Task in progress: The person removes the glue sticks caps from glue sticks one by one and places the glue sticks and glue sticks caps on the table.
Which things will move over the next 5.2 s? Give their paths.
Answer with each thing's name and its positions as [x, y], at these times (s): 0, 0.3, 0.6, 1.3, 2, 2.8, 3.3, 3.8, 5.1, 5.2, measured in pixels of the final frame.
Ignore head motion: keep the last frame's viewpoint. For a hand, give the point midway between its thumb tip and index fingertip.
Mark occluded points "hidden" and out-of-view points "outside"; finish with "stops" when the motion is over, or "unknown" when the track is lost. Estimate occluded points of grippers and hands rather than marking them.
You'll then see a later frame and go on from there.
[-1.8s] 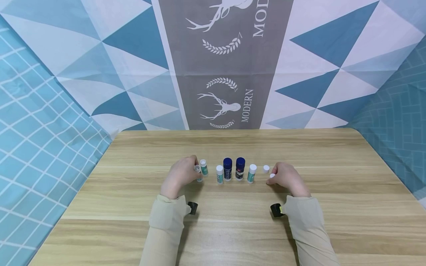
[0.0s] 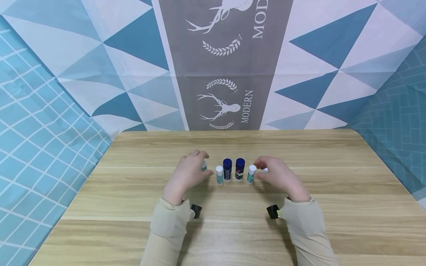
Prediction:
small green and white glue stick: [251, 176] [251, 176] [251, 176] [251, 176] [249, 177] [243, 174] [240, 171] [236, 171] [232, 168] [232, 167]
small white cap: [252, 168] [252, 168] [252, 168] [252, 168] [251, 168] [247, 166] [246, 164] [244, 163] stops
left hand: [207, 166] [209, 167] [211, 167] [212, 168] [214, 168] [219, 170] [221, 170] [222, 171] [230, 170] [230, 171]
right hand: [252, 171] [252, 172] [251, 174] [248, 173] [246, 172] [241, 170] [239, 168] [239, 167] [237, 165] [237, 165]

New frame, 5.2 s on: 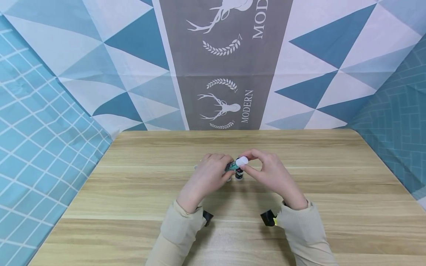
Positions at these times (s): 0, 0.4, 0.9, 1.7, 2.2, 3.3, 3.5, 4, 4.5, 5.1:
small green and white glue stick: [232, 166] [232, 165] [232, 164] [233, 163] [232, 163] [213, 152] [208, 152] [200, 152] [193, 153] [190, 157]
small white cap: [242, 161] [243, 160] [244, 161] [245, 161] [246, 161] [263, 156] [265, 155] [267, 156] [270, 156] [272, 158]
left hand: [230, 170] [229, 169] [229, 166] [232, 167] [230, 166] [210, 155] [205, 154] [197, 154] [191, 153] [185, 158]
right hand: [237, 164] [238, 163] [239, 163] [238, 164] [239, 164] [256, 158] [257, 157] [260, 158] [263, 158] [268, 159]

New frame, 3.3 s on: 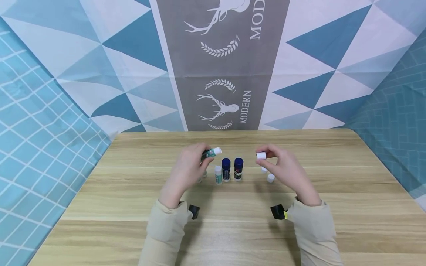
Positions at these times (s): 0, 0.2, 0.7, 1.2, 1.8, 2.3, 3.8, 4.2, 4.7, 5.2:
small green and white glue stick: [211, 153] [207, 152] [198, 152] [190, 153] [188, 158] [186, 166] [187, 173] stops
small white cap: [261, 156] [263, 155] [265, 156] [267, 156] [270, 158] [280, 167] [279, 174] stops
left hand: [208, 155] [203, 155] [196, 154] [189, 154] [184, 159] [181, 165] [182, 171] [182, 171] [180, 170] [181, 164]
right hand: [254, 158] [256, 157] [258, 158] [261, 158] [266, 159] [277, 166] [277, 178] [277, 178] [276, 170] [270, 165]

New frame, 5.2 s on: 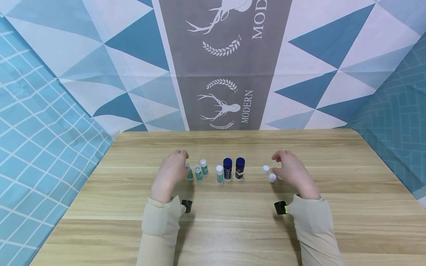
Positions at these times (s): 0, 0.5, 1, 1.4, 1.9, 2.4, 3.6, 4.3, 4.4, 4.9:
large dark blue glue stick: [240, 172] [240, 172] [240, 172] [240, 172] [240, 172] [239, 173] [233, 170] [230, 168] [227, 167] [228, 162]
left hand: [182, 163] [190, 160] [200, 160] [207, 162] [219, 165] [225, 166] [232, 173] [232, 172] [231, 170] [229, 164]
right hand: [271, 165] [261, 161] [247, 160] [238, 162] [235, 162] [234, 164] [233, 167] [237, 162] [238, 161] [241, 160]

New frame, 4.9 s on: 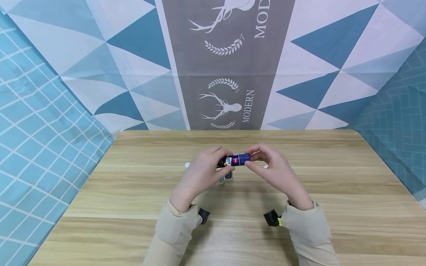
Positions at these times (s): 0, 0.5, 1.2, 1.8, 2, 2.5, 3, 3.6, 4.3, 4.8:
large dark blue glue stick: [229, 161] [231, 161] [230, 161] [230, 161] [229, 161] [227, 158] [215, 153] [197, 148] [184, 150] [178, 155]
dark blue cap: [244, 159] [247, 158] [247, 159] [248, 159] [250, 159] [256, 155] [265, 151] [277, 150] [282, 154] [291, 157]
left hand: [230, 164] [231, 163] [231, 163] [231, 164] [229, 164] [224, 160] [211, 155] [195, 148] [182, 151] [172, 157]
right hand: [242, 159] [237, 161] [237, 162] [239, 162] [240, 161] [248, 157] [256, 153] [269, 150] [276, 153] [284, 156]

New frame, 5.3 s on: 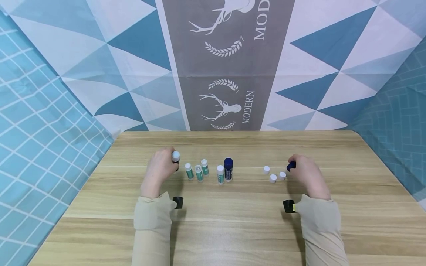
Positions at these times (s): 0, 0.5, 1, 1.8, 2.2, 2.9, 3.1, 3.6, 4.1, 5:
left hand: [170, 161] [171, 164] [171, 164] [176, 157] [186, 157] [206, 161] [209, 163] [214, 165] stops
right hand: [288, 165] [289, 170] [289, 172] [284, 163] [269, 158] [237, 161] [232, 163] [227, 167] [226, 168] [231, 170]

